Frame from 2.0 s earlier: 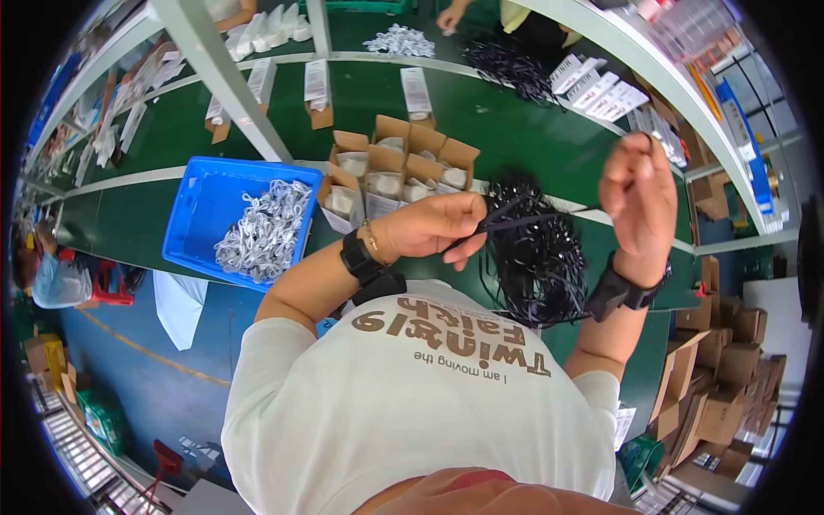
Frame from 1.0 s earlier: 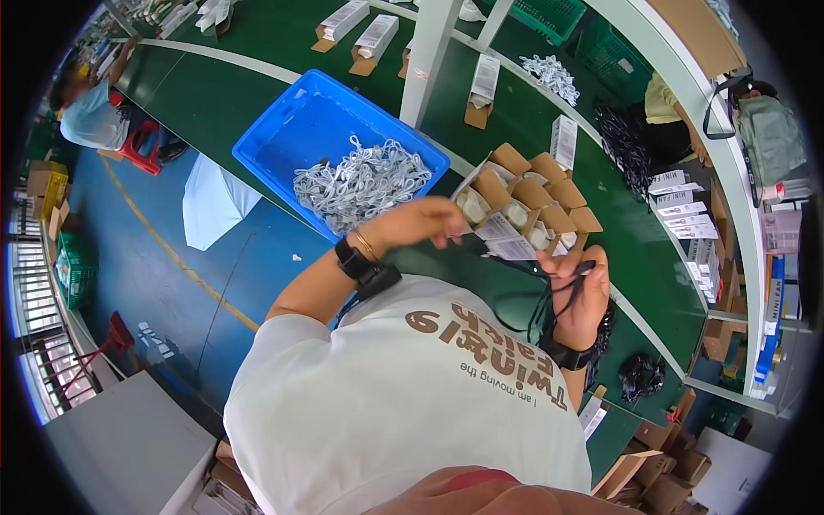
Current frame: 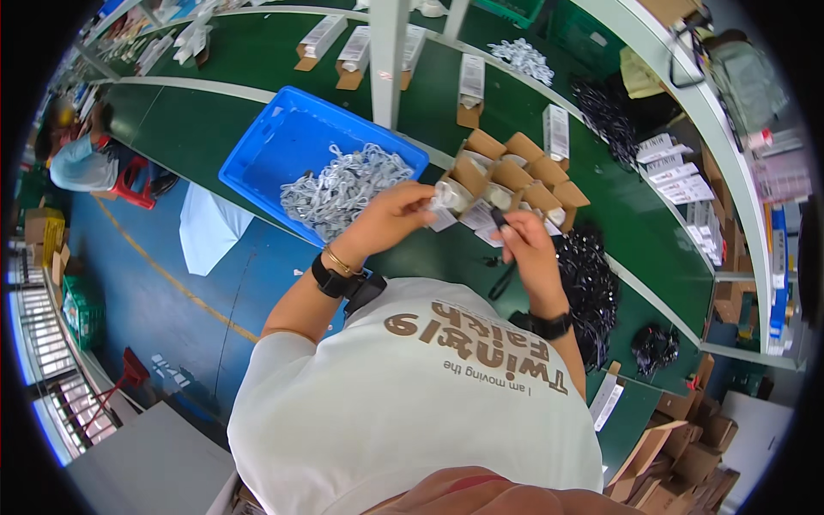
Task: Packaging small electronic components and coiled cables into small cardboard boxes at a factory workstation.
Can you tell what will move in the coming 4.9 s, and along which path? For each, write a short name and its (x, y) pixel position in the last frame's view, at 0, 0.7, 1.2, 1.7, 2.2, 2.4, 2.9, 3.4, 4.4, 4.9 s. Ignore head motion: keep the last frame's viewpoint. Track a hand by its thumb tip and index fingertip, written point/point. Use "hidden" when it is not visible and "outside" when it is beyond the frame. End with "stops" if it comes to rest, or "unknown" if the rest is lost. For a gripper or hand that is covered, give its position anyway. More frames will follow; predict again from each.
black lanyard: (505, 251) (549, 268) (560, 225) (521, 243) (534, 268) (536, 269) hidden hidden hidden hidden
coiled white cable: (442, 201) (560, 273) (570, 221) (517, 244) (530, 263) (537, 275) hidden hidden hidden hidden
small white mini fan box: (548, 219) (548, 219) (548, 219) (548, 219) (545, 257) (540, 259) (535, 256) (571, 259) (607, 395) (607, 395)
left hand: (431, 217)/(436, 200) (543, 289)/(548, 281) (546, 230)/(556, 215) (503, 262)/(527, 229) (521, 274)/(545, 229) (519, 281)/(539, 234) (515, 277)/(530, 226) (549, 268)/(561, 220) (564, 323)/(570, 322) (599, 307)/(606, 305)
right hand: (506, 229)/(504, 215) (536, 284)/(538, 276) (560, 235)/(552, 211) (525, 254)/(527, 235) (537, 279)/(542, 265) (540, 270)/(542, 262) (532, 273)/(528, 266) (556, 294)/(591, 276) (591, 363)/(604, 356) (605, 325)/(607, 320)

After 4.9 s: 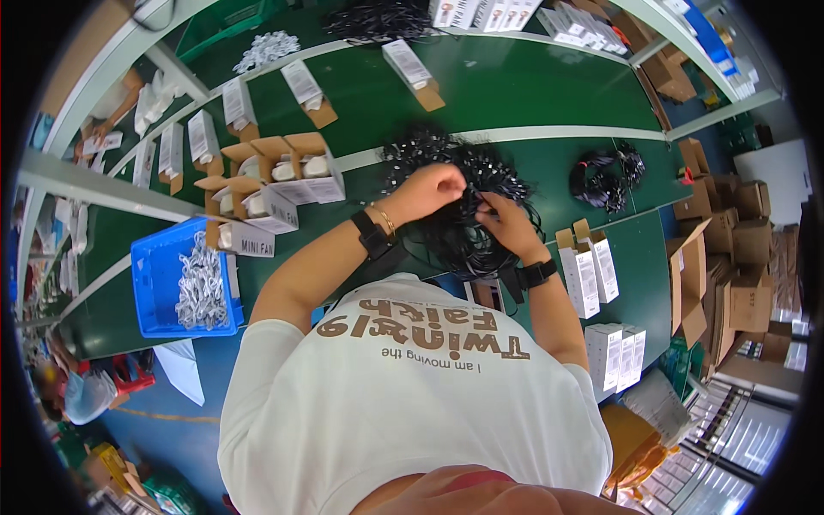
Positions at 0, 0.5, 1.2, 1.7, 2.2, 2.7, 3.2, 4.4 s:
black lanyard: (469, 196) (406, 110) (269, 249) (212, 253) (259, 243) (281, 247) (286, 239) (227, 215)
coiled white cable: hidden hidden hidden hidden hidden (188, 297) (175, 275) (239, 203)
left hand: (457, 197)/(464, 189) (410, 165)/(424, 174) (243, 247)/(245, 240) (217, 266)/(224, 265) (184, 298)/(178, 286) (182, 304)/(183, 301) (173, 273)/(170, 266) (225, 242)/(221, 233)
right hand: (487, 207)/(487, 199) (333, 103)/(320, 103) (270, 243)/(265, 226) (204, 206)/(210, 222) (252, 212)/(254, 214) (272, 229)/(271, 221) (278, 228)/(277, 224) (229, 206)/(228, 196)

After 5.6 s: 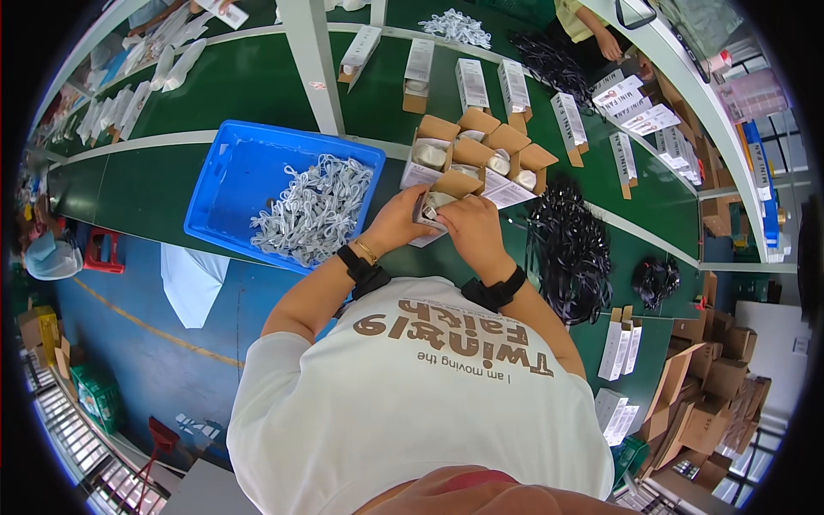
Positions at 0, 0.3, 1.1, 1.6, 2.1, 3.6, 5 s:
small white mini fan box: (435, 212) (450, 212) (610, 280) (613, 346) stops
black lanyard: hidden hidden hidden hidden (609, 272) (488, 193) (472, 219)
left hand: (434, 234)/(429, 188) (438, 237)/(434, 193) (577, 283)/(594, 254) (541, 245)/(547, 231) (535, 241)/(541, 229) (451, 200)/(448, 191) (467, 188)/(465, 183)
right hand: (440, 221)/(444, 209) (447, 228)/(446, 224) (590, 283)/(611, 269) (597, 338)/(613, 328) (612, 272)/(616, 269) (516, 186)/(502, 180) (477, 239)/(479, 230)

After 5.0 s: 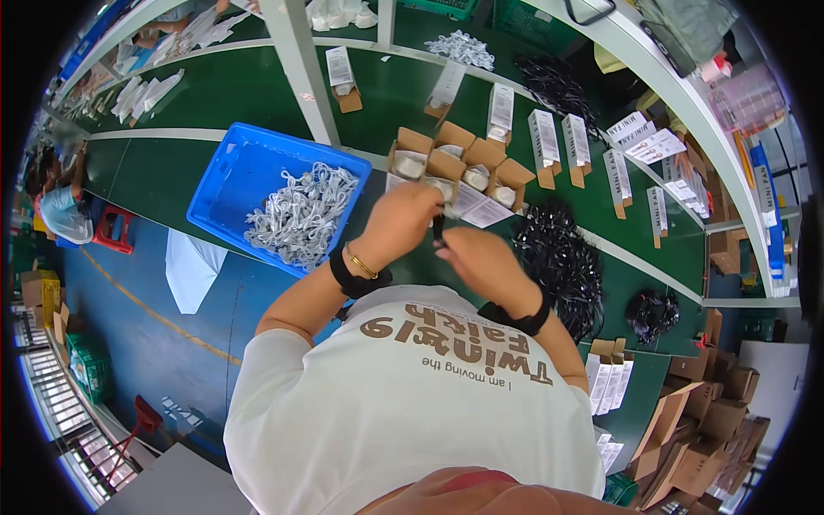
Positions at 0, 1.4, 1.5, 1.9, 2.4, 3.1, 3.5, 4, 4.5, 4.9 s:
black lanyard: (438, 229) (428, 235) (433, 237) (463, 236) (463, 235) hidden hidden hidden hidden hidden
coiled white cable: hidden (425, 233) (428, 236) (454, 233) (459, 235) hidden hidden hidden hidden hidden
small white mini fan box: (439, 189) (439, 214) (443, 217) (464, 227) (468, 226) (558, 235) (576, 367) (591, 386) stops
black lanyard: hidden hidden hidden hidden hidden hidden hidden hidden (612, 279) (590, 239)
left hand: (435, 198)/(433, 192) (426, 238)/(431, 199) (432, 232)/(438, 191) (448, 246)/(457, 205) (451, 247)/(459, 206) (540, 259)/(536, 212) (544, 291)/(560, 266) (495, 265)/(498, 244) (481, 259)/(490, 237) (614, 280)/(637, 244)
right hand: (441, 249)/(445, 241) (441, 240)/(438, 227) (441, 240)/(440, 229) (466, 243)/(469, 233) (473, 230)/(472, 224) (542, 270)/(583, 252) (570, 366)/(598, 367) (589, 349)/(601, 339) (618, 278)/(620, 277) (630, 223)/(632, 216)

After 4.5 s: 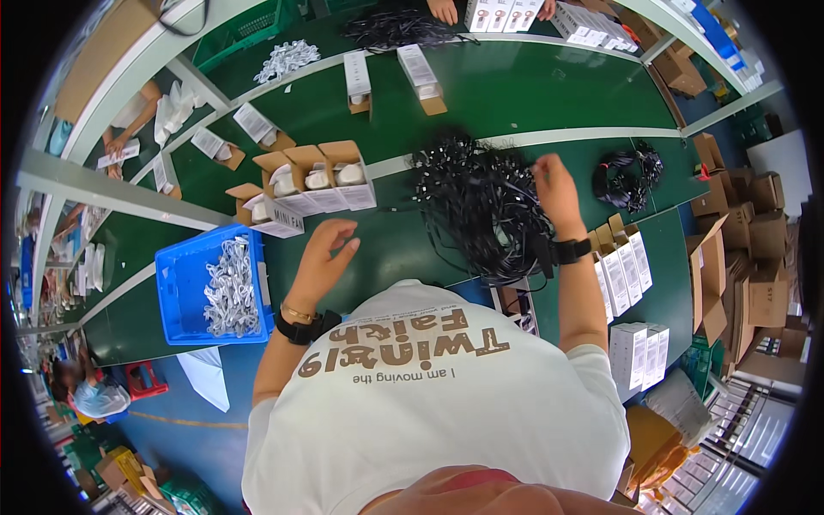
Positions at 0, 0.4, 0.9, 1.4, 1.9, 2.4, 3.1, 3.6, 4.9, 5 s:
black lanyard: (533, 174) (340, 198) (315, 208) (306, 220) (307, 261) (281, 260) (302, 262) (351, 233) (340, 183) (342, 174)
coiled white cable: hidden hidden hidden hidden hidden hidden (286, 251) (365, 249) (342, 180) (343, 170)
left hand: (357, 249)/(354, 224) (428, 208)/(439, 143) (298, 271)/(321, 259) (286, 253)/(297, 243) (291, 258)/(291, 250) (237, 274)/(236, 276) (277, 261)/(280, 252) (343, 251)/(340, 240) (338, 194)/(344, 179) (346, 195)/(344, 181)
right hand: (538, 168)/(540, 166) (328, 158)/(310, 154) (368, 79)/(369, 74) (411, 152)/(421, 92) (295, 255)/(295, 249) (287, 206)/(285, 220) (291, 243)/(287, 240) (350, 213)/(347, 208) (341, 190)/(326, 172) (349, 188)/(335, 170)

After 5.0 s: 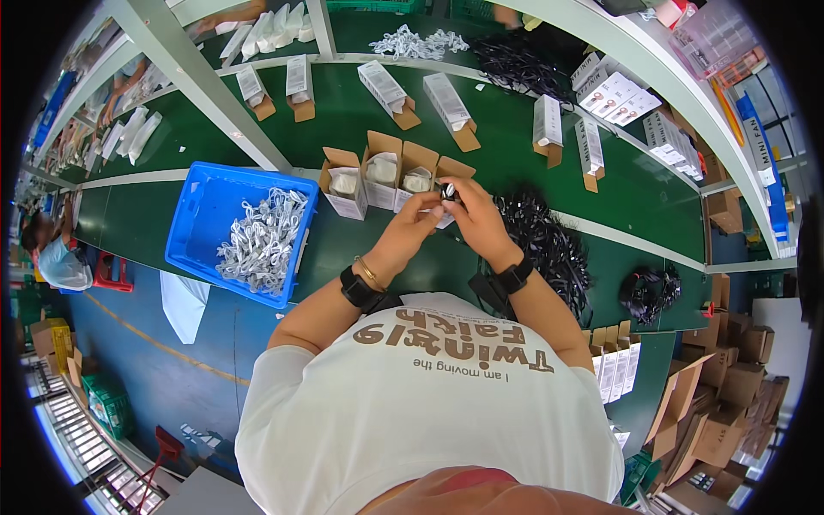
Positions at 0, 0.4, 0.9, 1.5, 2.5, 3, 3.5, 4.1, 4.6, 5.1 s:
black lanyard: (448, 193) (457, 232) hidden hidden hidden hidden hidden hidden hidden hidden
coiled white cable: (451, 191) (452, 229) hidden hidden hidden hidden hidden hidden hidden hidden
small white mini fan box: (455, 174) (462, 211) (478, 230) (476, 218) (635, 357) stops
small white mini fan box: (590, 151) (590, 151) (590, 151) (590, 151) (590, 151) (590, 151) (604, 200) (610, 238) (626, 237) (626, 237)
small white mini fan box: (547, 127) (547, 127) (547, 127) (547, 127) (547, 127) (546, 144) (581, 195) (592, 241) (613, 253) (613, 253)
small white mini fan box: (449, 108) (449, 108) (449, 108) (449, 108) (449, 108) (449, 108) (449, 108) (449, 108) (497, 183) (536, 176)
small white mini fan box: (388, 93) (388, 93) (388, 93) (388, 93) (388, 93) (388, 93) hidden hidden (478, 175) (516, 165)
left hand: (440, 213)/(440, 198) (447, 238)/(444, 198) (463, 251)/(471, 211) (459, 236)/(462, 201) (445, 266)/(441, 250) (508, 166)/(507, 151) (487, 140)/(481, 125) (447, 128)/(442, 122) (493, 151)/(493, 145) (542, 173)/(535, 155)
right hand: (448, 209)/(443, 186) (466, 236)/(456, 222) (478, 243)/(477, 239) (464, 256)/(474, 219) (633, 335)/(651, 333) (582, 156)/(583, 147) (616, 185)/(622, 189) (611, 266)/(613, 260) (530, 176)/(536, 162) (565, 165)/(566, 167)

